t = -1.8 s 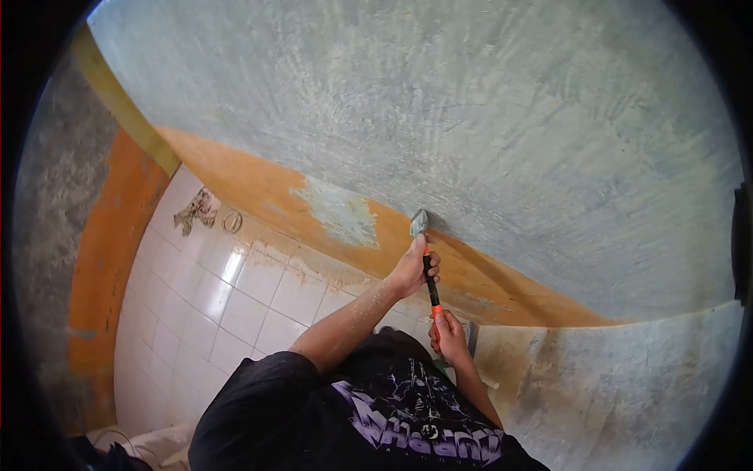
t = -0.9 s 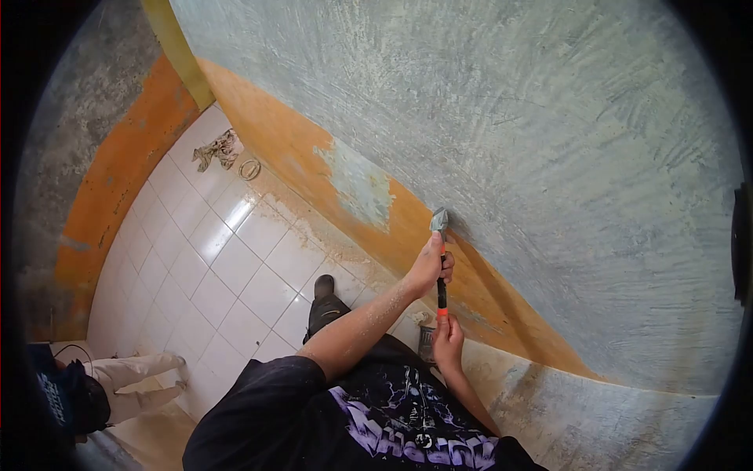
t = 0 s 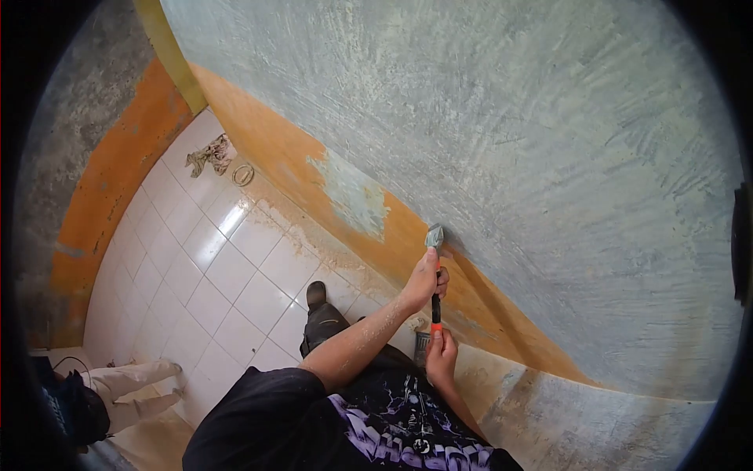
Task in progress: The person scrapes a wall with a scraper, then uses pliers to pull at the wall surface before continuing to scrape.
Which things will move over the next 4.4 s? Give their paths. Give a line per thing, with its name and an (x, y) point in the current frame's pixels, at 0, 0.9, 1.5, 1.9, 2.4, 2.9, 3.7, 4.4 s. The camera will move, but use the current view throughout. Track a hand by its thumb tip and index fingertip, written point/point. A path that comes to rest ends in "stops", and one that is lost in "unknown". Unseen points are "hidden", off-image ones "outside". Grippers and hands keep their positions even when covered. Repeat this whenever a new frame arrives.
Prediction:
long scraper with black and orange handle: (437, 288) (437, 287) (437, 288) (437, 288) (434, 285) (432, 284) (430, 280) (420, 268)
left hand: (431, 247)/(448, 259) (429, 244)/(446, 257) (434, 246)/(452, 259) (433, 246)/(453, 258) (430, 244)/(449, 257) (428, 240)/(447, 254) (421, 232)/(437, 255) (414, 222)/(437, 238)
right hand: (437, 331)/(431, 334) (437, 328)/(430, 330) (437, 332)/(430, 335) (434, 331)/(427, 336) (434, 331)/(428, 336) (432, 328)/(427, 331) (431, 325)/(425, 328) (424, 314)/(420, 319)

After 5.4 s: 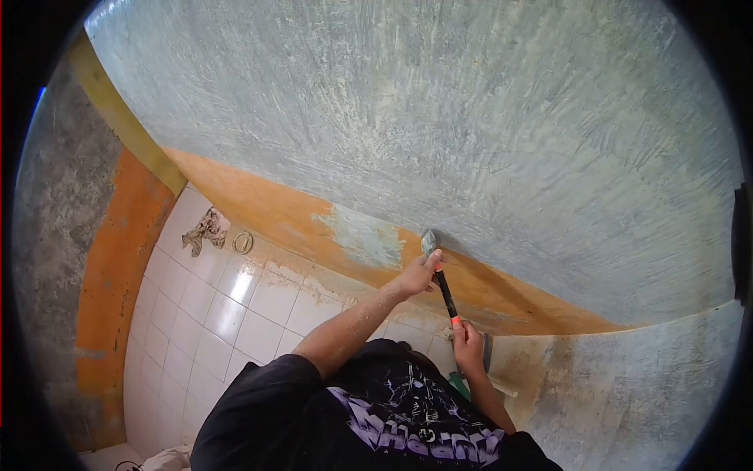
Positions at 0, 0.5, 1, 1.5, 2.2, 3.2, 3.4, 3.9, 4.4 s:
long scraper with black and orange handle: (445, 288) (437, 285) (434, 282) (416, 278) (403, 274) (390, 268) (378, 258) (421, 291) (457, 299)
left hand: (440, 252)/(445, 261) (432, 251)/(439, 261) (429, 248)/(435, 259) (412, 241)/(419, 257) (397, 239)/(407, 255) (379, 229)/(390, 248) (364, 221)/(376, 237) (421, 260)/(423, 269) (459, 276)/(454, 283)
right hand: (455, 326)/(454, 330) (449, 325)/(450, 329) (447, 321)/(447, 326) (429, 318)/(427, 326) (415, 313)/(416, 321) (400, 306)/(403, 313) (394, 294)/(398, 300) (423, 329)/(417, 330) (461, 333)/(457, 337)

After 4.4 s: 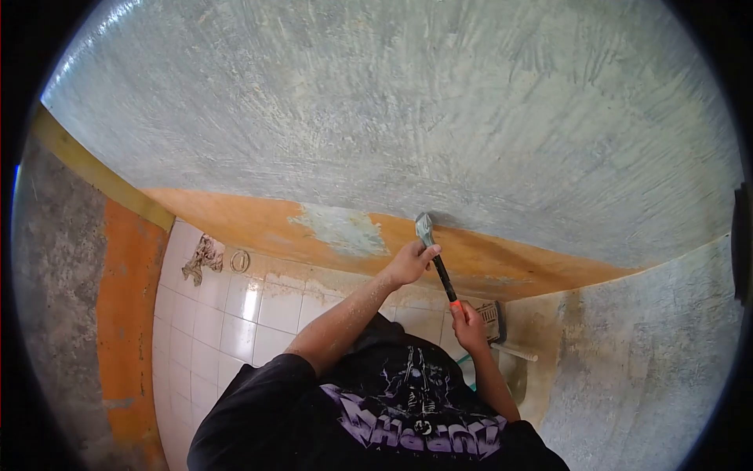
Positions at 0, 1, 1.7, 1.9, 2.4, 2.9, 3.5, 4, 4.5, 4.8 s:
long scraper with black and orange handle: (442, 272) (435, 268) (422, 264) (421, 264) (388, 253) (422, 266) (415, 265) stops
left hand: (438, 248)/(436, 257) (430, 242)/(431, 250) (416, 239)/(418, 244) (411, 237)/(413, 244) (374, 226)/(381, 235) (415, 240)/(415, 252) (410, 238)/(409, 251) (406, 235)/(407, 247) (412, 237)/(410, 251) (406, 236)/(407, 248)
right hand: (455, 307)/(452, 312) (450, 303)/(451, 307) (439, 298)/(441, 302) (438, 298)/(439, 302) (410, 285)/(415, 289) (438, 302)/(441, 307) (431, 300)/(432, 306) (430, 296)/(435, 303) (438, 295)/(441, 304) (431, 293)/(436, 303)

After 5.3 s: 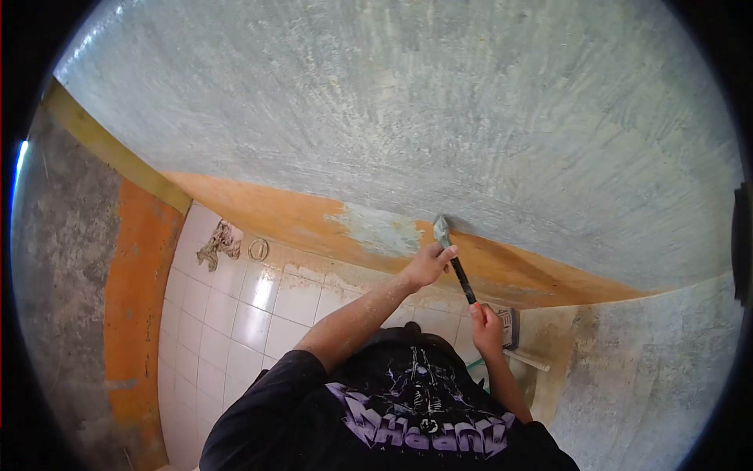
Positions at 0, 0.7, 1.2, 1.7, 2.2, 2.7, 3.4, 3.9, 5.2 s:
long scraper with black and orange handle: (460, 273) (457, 271) (436, 262) (427, 259) (444, 267) (425, 258) (415, 257) (391, 251) (378, 263)
left hand: (454, 247)/(452, 257) (452, 245)/(451, 255) (429, 239)/(430, 251) (417, 234)/(422, 246) (437, 243)/(430, 257) (413, 234)/(415, 247) (403, 233)/(407, 243) (380, 227)/(386, 237) (369, 224)/(381, 232)
right hand: (474, 305)/(477, 315) (472, 304)/(475, 311) (456, 298)/(461, 305) (446, 291)/(451, 299) (458, 301)/(462, 308) (445, 289)/(451, 298) (435, 290)/(442, 298) (411, 284)/(419, 291) (389, 294)/(382, 303)

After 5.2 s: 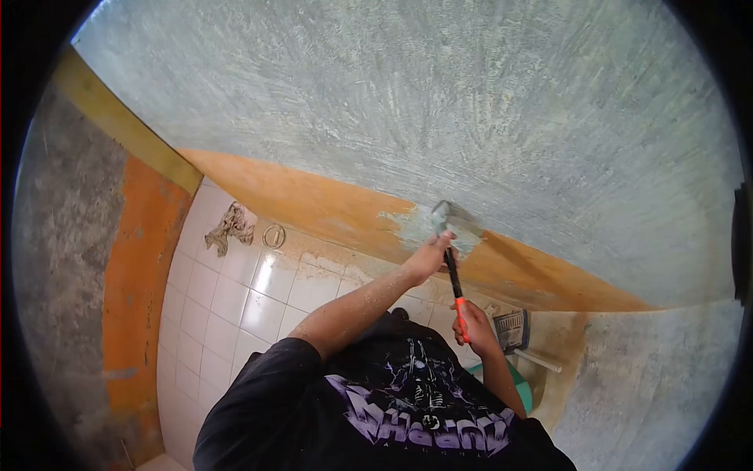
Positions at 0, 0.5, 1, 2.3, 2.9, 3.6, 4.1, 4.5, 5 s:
long scraper with black and orange handle: (453, 271) (463, 264) (448, 257) (402, 240) (353, 221) (335, 240) (393, 251) (402, 249) (404, 250)
left hand: (448, 231)/(454, 239) (458, 235)/(460, 240) (437, 227)/(439, 233) (387, 208)/(392, 220) (335, 188)/(343, 200) (320, 205)/(336, 209) (382, 223)/(390, 228) (394, 216)/(400, 224) (394, 216)/(400, 222)
right hand: (464, 303)/(452, 310) (477, 293)/(470, 302) (463, 288)/(461, 293) (419, 271)/(424, 282) (371, 250)/(380, 261) (349, 271)/(345, 282) (408, 286)/(402, 295) (415, 283)/(412, 290) (413, 282)/(412, 290)

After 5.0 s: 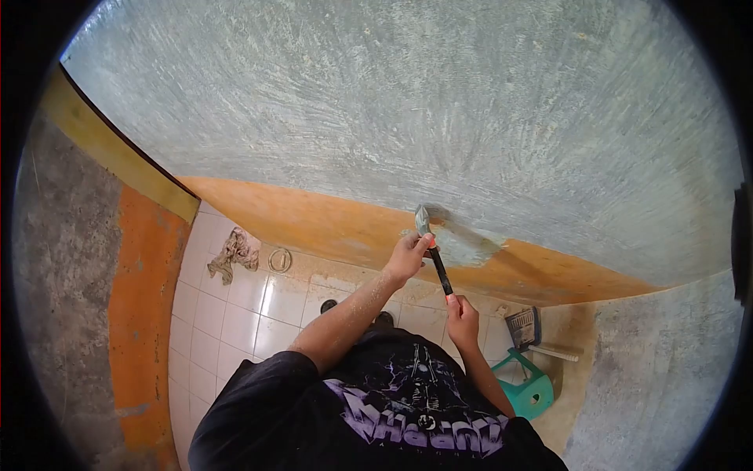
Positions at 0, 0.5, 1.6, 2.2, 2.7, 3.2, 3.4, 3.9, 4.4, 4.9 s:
long scraper with black and orange handle: (439, 266) (425, 260) (345, 234) (326, 235) (295, 226) (280, 223) (265, 217) (264, 217) (295, 233) (310, 234)
left hand: (429, 234)/(433, 239) (411, 229)/(418, 234) (328, 207)/(338, 212) (307, 207)/(319, 212) (279, 201)/(292, 204) (263, 198)/(277, 202) (249, 194)/(262, 198) (248, 195)/(261, 198) (280, 203)/(293, 207) (292, 204)/(304, 206)
right hand: (450, 296)/(448, 303) (441, 289)/(444, 297) (367, 264)/(375, 274) (339, 265)/(345, 271) (306, 253)/(315, 264) (290, 248)/(299, 258) (277, 240)/(287, 248) (275, 241)/(285, 250) (312, 263)/(306, 276) (327, 260)/(324, 274)

